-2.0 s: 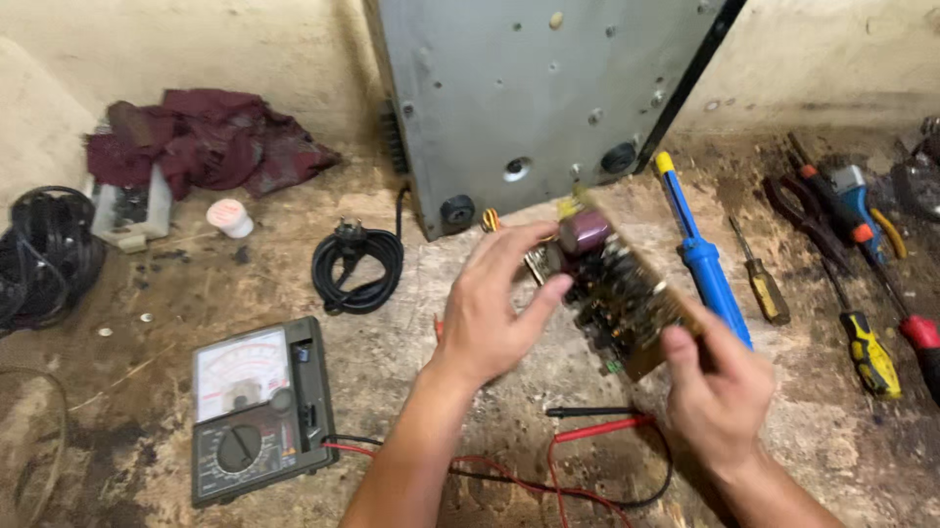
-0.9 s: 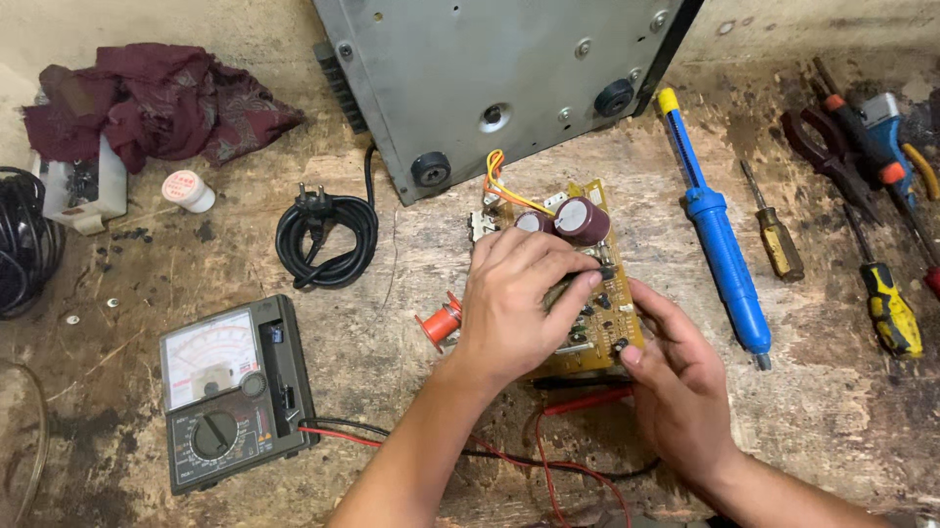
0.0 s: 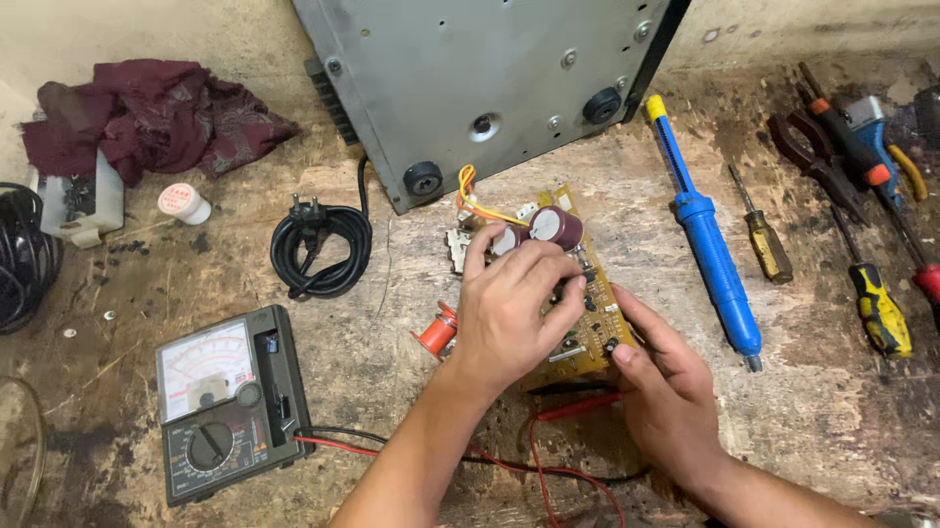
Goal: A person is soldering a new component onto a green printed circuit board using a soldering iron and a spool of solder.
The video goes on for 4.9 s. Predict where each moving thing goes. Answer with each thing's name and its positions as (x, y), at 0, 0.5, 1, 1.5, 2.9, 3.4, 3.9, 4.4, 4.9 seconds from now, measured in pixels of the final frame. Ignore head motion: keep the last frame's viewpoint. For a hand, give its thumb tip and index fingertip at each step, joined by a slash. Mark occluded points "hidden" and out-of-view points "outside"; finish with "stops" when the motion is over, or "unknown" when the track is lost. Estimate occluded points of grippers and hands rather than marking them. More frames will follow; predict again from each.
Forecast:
green and tan printed circuit board: (555, 293) (555, 293) (551, 294) (549, 294) (553, 292) (639, 261) (611, 250) stops
left hand: (579, 274)/(577, 276) (578, 272)/(574, 270) (579, 272)/(574, 268) (580, 268)/(577, 272) (575, 257)/(567, 237) (583, 279)/(552, 283) (554, 256)/(574, 263) (544, 260)/(560, 256) (545, 264)/(563, 254)
right hand: (620, 353)/(616, 292) (623, 340)/(617, 287) (624, 333)/(617, 290) (624, 331)/(614, 287) (636, 318)/(624, 281) (748, 264)/(738, 237) (589, 349)/(600, 322) (554, 343)/(600, 262) (555, 343)/(579, 285)

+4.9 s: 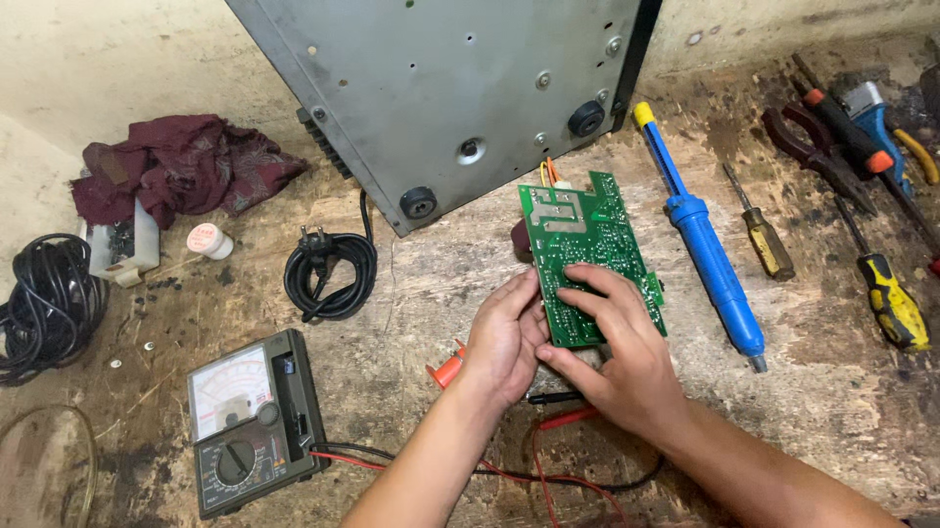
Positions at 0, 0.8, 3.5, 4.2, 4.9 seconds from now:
green and tan printed circuit board: (590, 261) (594, 261) (566, 287) stops
left hand: (536, 274)/(553, 264) (541, 269)/(560, 265) (494, 267)/(490, 256) stops

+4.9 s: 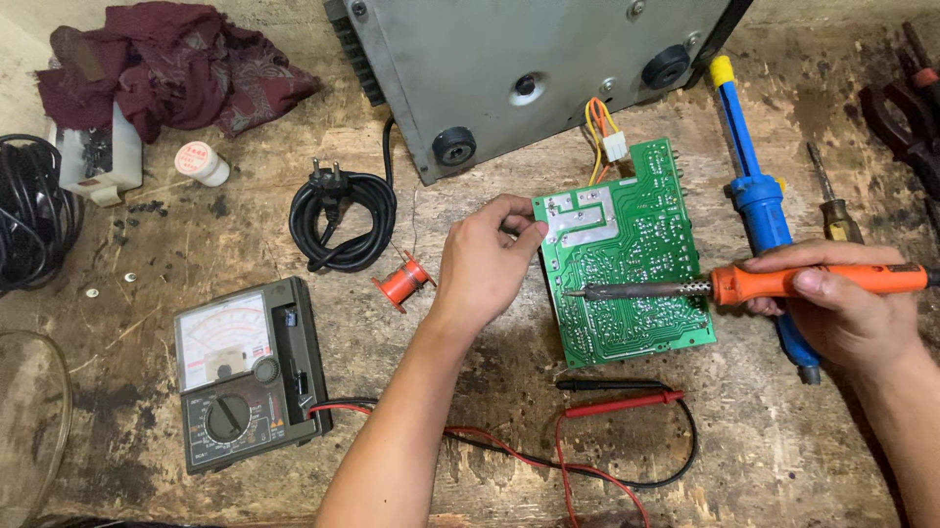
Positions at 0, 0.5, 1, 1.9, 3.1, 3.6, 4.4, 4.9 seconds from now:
orange-handled soldering iron: (746, 285) (747, 284) (746, 284) (750, 283) (839, 255) outside hidden hidden
left hand: (542, 228)/(540, 217) (540, 229)/(541, 217) (541, 229)/(540, 218) (541, 227)/(541, 216) (537, 230)/(537, 215) (541, 228)/(536, 220) (545, 217)/(539, 209) (547, 223)/(571, 186)
right hand: (797, 283)/(760, 266) (798, 280)/(759, 263) (794, 282)/(758, 264) (804, 282)/(764, 263) outside/(884, 232) outside (594, 383)/(596, 292) (676, 347)/(641, 281)

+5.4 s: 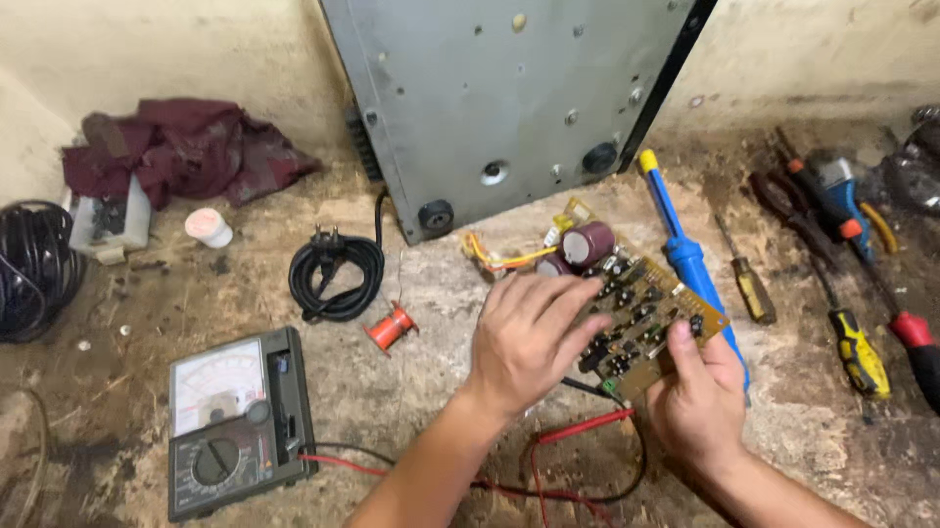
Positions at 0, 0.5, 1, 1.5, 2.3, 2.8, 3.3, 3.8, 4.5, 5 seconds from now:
black and orange utility knife: (821, 195) (821, 195) (821, 195) (821, 195) (821, 195) (821, 195) (821, 195) (820, 189) (723, 237) (615, 330)
small black electronic component: hidden hidden hidden hidden hidden (507, 329) (510, 329) (509, 330) (487, 323) (516, 280)
left hand: (608, 321)/(597, 284) (606, 308)/(611, 285) (587, 303)/(597, 294) (529, 324)/(536, 320) (505, 324)/(508, 325) (505, 331)/(505, 319) (516, 343)/(515, 320) (513, 340)/(513, 330) (498, 326)/(498, 315) (514, 293)/(510, 279)
right hand: (677, 326)/(666, 299) (645, 361)/(638, 314) (654, 353)/(645, 317) (710, 303)/(713, 300) (690, 272)/(687, 278) (696, 302)/(671, 312) (828, 276)/(812, 259) (820, 209)/(864, 209) (751, 229)/(712, 207) (601, 324)/(603, 272)

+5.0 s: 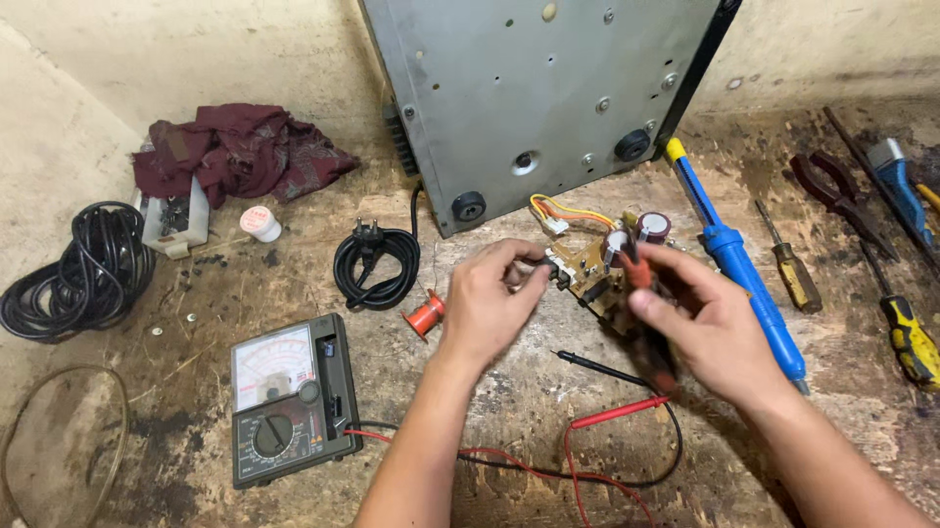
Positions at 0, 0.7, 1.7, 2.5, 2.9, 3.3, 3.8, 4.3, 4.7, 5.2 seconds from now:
black and orange utility knife: (646, 311) (653, 276) (651, 280) (637, 293) (633, 289) (635, 287) (633, 287) (630, 287) (633, 287) (648, 282)
small black electronic component: (546, 264) (592, 272) (584, 269) (607, 286) stops
left hand: (545, 277)/(541, 263) (596, 284)/(568, 249) (592, 279)/(581, 260) (608, 294)/(599, 292) (609, 294)/(600, 292) (611, 296)/(602, 293) (611, 299)/(604, 295) (610, 299)/(603, 294) stops
right hand: (631, 305)/(633, 255) (640, 291)/(637, 264) (636, 292)/(635, 263) (631, 301)/(623, 291) (634, 297)/(628, 289) (629, 297)/(625, 289) (631, 297)/(627, 291) (625, 297)/(622, 286) (628, 297)/(619, 289) (646, 290)/(641, 280)

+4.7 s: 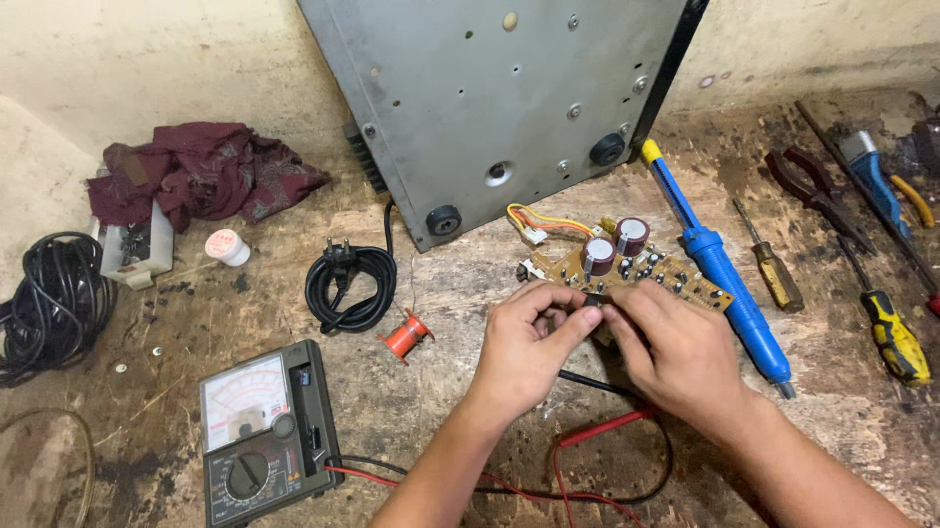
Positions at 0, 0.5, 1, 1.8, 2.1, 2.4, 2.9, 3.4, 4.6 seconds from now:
black and orange utility knife: (611, 302) (626, 297) (641, 289) (665, 275) (617, 302) (604, 302) (650, 273) (603, 303) (603, 298)
left hand: (594, 313)/(586, 308) (589, 310)/(582, 303) (595, 315)/(587, 307) (596, 315)/(595, 305) (584, 305)/(593, 307) (580, 312)/(580, 316) stops
right hand: (607, 312)/(598, 304) (625, 305)/(619, 294) (621, 298)/(623, 282) (664, 286)/(666, 277) (617, 315)/(619, 295) (607, 316)/(604, 296) (646, 288)/(651, 273) (607, 318)/(606, 299) (604, 313)/(599, 304)

